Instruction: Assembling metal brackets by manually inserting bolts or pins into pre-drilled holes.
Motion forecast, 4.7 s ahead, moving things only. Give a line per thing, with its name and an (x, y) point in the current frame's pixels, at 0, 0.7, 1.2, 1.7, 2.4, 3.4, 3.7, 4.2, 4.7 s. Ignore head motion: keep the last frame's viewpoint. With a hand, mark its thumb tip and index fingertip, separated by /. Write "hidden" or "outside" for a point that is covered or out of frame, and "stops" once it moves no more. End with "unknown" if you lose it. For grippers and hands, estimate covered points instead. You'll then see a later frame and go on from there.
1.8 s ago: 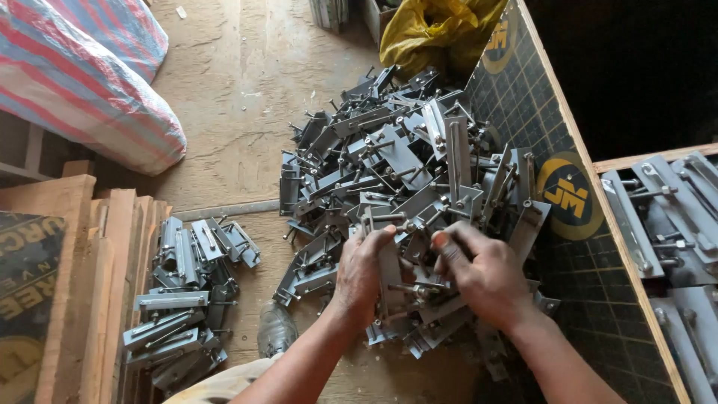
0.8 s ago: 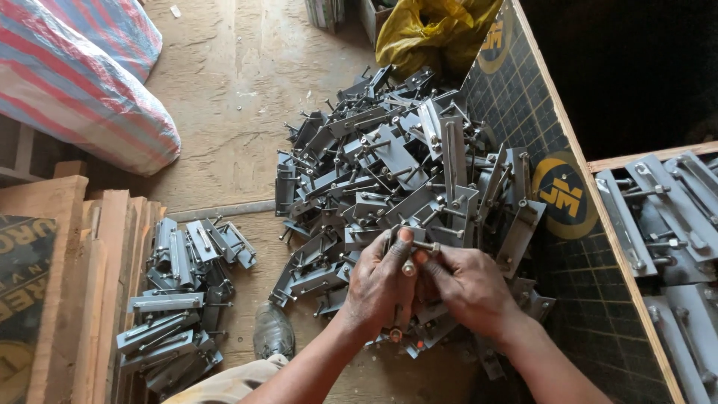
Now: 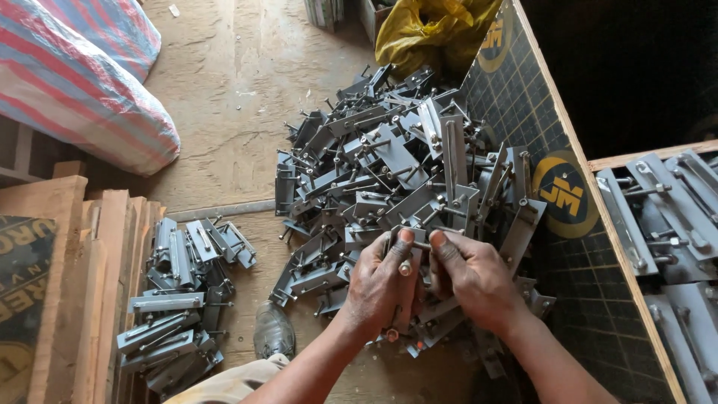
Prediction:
grey metal bracket with bolts: (404, 286) (409, 291) (409, 290) (407, 287) (408, 289) (369, 266) stops
left hand: (410, 230)/(414, 261) (417, 235)/(414, 267) (413, 236)/(416, 266) (412, 233)/(415, 262) (414, 233)/(415, 263) (336, 201)/(370, 227) stops
right hand: (434, 235)/(436, 274) (438, 232)/(436, 271) (437, 229)/(429, 277) (424, 254)/(428, 251) (426, 248)/(429, 251) (395, 312)/(396, 296) (394, 300)/(395, 287) (398, 288)/(408, 309) (395, 314)/(402, 281)

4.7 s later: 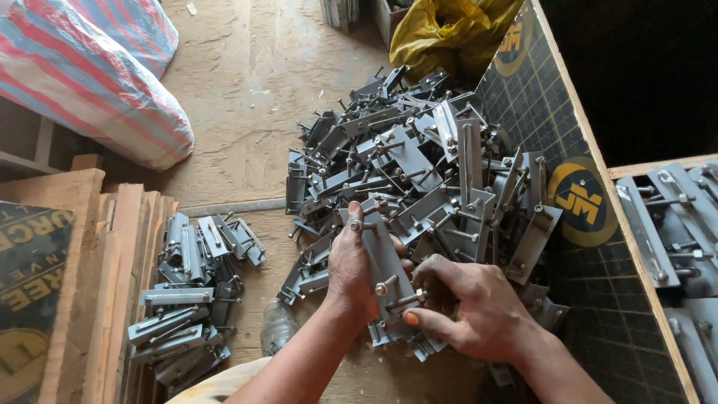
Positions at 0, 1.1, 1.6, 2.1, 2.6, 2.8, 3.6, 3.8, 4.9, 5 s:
grey metal bracket with bolts: (381, 267) (387, 263) (412, 289) (289, 276) (139, 254) (145, 256) (156, 268) stops
grey metal bracket with bolts: (478, 223) (478, 223) (478, 223) (478, 223) (478, 223) (478, 223) (478, 223) (478, 223) (442, 269) (440, 266)
left hand: (352, 205)/(381, 225) (358, 204)/(391, 226) (390, 215)/(427, 238) (299, 277)/(299, 253) (140, 266)/(138, 255) (162, 268)/(157, 267) (320, 221)/(326, 229) (402, 214)/(407, 222) (433, 237)/(451, 245) (434, 236)/(447, 245)
right hand: (407, 316)/(415, 284) (412, 287)/(416, 309) (431, 302)/(427, 250) (324, 286)/(320, 272) (153, 260)/(162, 245) (157, 272)/(167, 261) (400, 286)/(398, 274) (457, 243)/(503, 221) (443, 244)/(429, 238) (449, 235)/(421, 240)

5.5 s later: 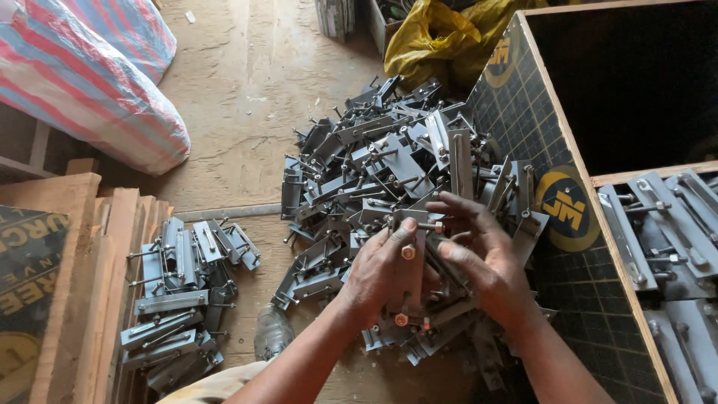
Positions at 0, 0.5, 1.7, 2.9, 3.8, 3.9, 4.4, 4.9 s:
grey metal bracket with bolts: (409, 267) (412, 277) (381, 254) (375, 252) (392, 245) (398, 247) (404, 252) (402, 252)
left hand: (409, 220)/(422, 245) (419, 224)/(422, 257) (364, 202)/(391, 223) (349, 195)/(372, 219) (410, 228)/(390, 219) (416, 233)/(397, 222) (415, 242)/(396, 216) (413, 239)/(396, 217)
right hand: (447, 246)/(438, 199) (453, 218)/(434, 261) (414, 275)/(417, 275) (395, 299)/(398, 286) (425, 250)/(430, 229) (428, 245)/(431, 240) (443, 224)/(437, 270) (429, 245)/(425, 248)

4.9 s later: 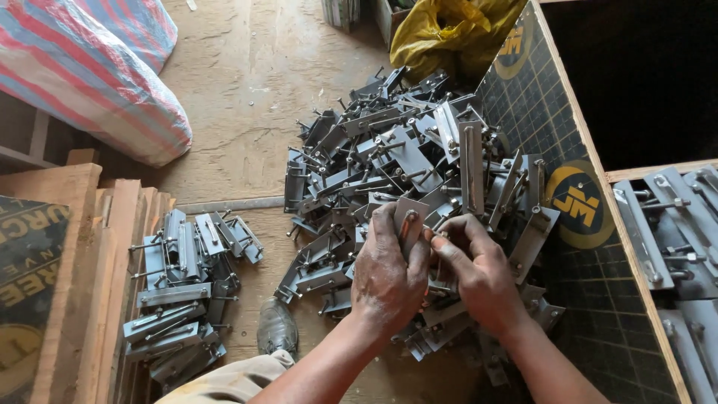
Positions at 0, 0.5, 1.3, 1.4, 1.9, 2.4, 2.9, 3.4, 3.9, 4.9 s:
grey metal bracket with bolts: (408, 247) (412, 248) (377, 236) (367, 231) (378, 235) (377, 244) (390, 257) (393, 259) stops
left hand: (422, 233)/(404, 211) (428, 239)/(407, 212) (394, 209)/(374, 212) (384, 205)/(365, 210) (396, 211)/(374, 216) (384, 209)/(375, 229) (389, 211)/(386, 230) (396, 213)/(393, 230) (395, 213)/(393, 233) (398, 215)/(379, 224)
right hand: (438, 240)/(434, 243) (459, 218)/(443, 266) (419, 264)/(416, 260) (405, 277)/(402, 258) (414, 259)/(419, 285) (401, 279)/(410, 259) (404, 276)/(399, 265) (405, 275)/(419, 266) (419, 279)/(405, 260) (406, 279)/(403, 268)

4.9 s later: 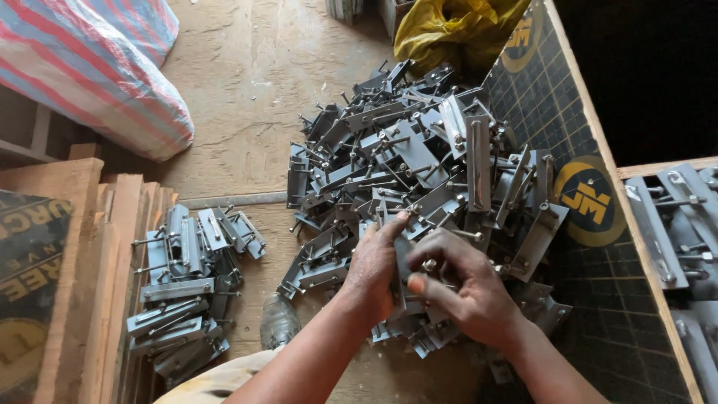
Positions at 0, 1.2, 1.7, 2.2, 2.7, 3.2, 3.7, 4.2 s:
grey metal bracket with bolts: (401, 260) (400, 249) (275, 266) (223, 263) stops
grey metal bracket with bolts: (293, 275) (293, 275) (293, 275) (293, 275) (293, 275) (295, 292) (282, 290) (262, 219)
grey metal bracket with bolts: (323, 274) (323, 274) (323, 274) (323, 274) (323, 274) (323, 285) (321, 305) (556, 224)
left hand: (404, 213)/(384, 221) (398, 249)/(393, 227) (254, 252)/(238, 239) (232, 286)/(222, 258) (296, 280)/(289, 262) (298, 292)/(298, 301) (284, 304)/(286, 299) (272, 226)/(281, 213)
right hand: (412, 279)/(409, 267) (405, 276)/(409, 231) (277, 289)/(285, 253) (243, 282)/(226, 255) (316, 281)/(298, 257) (330, 279)/(328, 275) (325, 326)/(330, 306) (557, 216)/(562, 204)

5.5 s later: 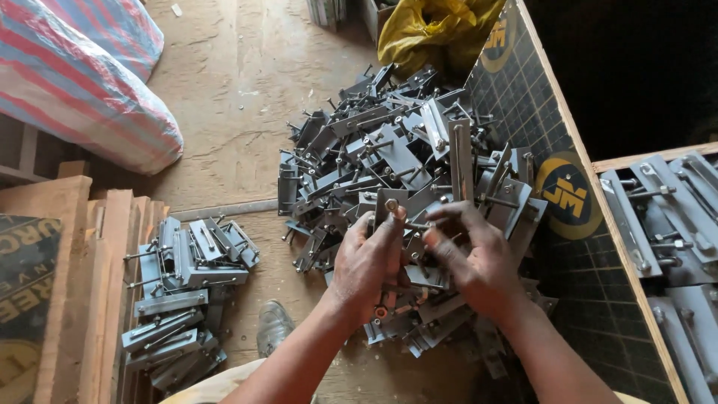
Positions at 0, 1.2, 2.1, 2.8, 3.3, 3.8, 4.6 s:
grey metal bracket with bolts: (389, 252) (399, 260) (402, 263) (374, 244) stops
left hand: (407, 204)/(407, 235) (415, 217)/(416, 244) (427, 217)/(428, 243) (367, 199)/(372, 220) (363, 197)/(378, 217) (367, 201)/(382, 221) (366, 200)/(378, 224)
right hand: (428, 232)/(428, 222) (445, 220)/(432, 254) (447, 221)/(434, 267) (412, 261)/(430, 294) (400, 291)/(410, 265) (414, 269)/(438, 294) (396, 290)/(412, 263)

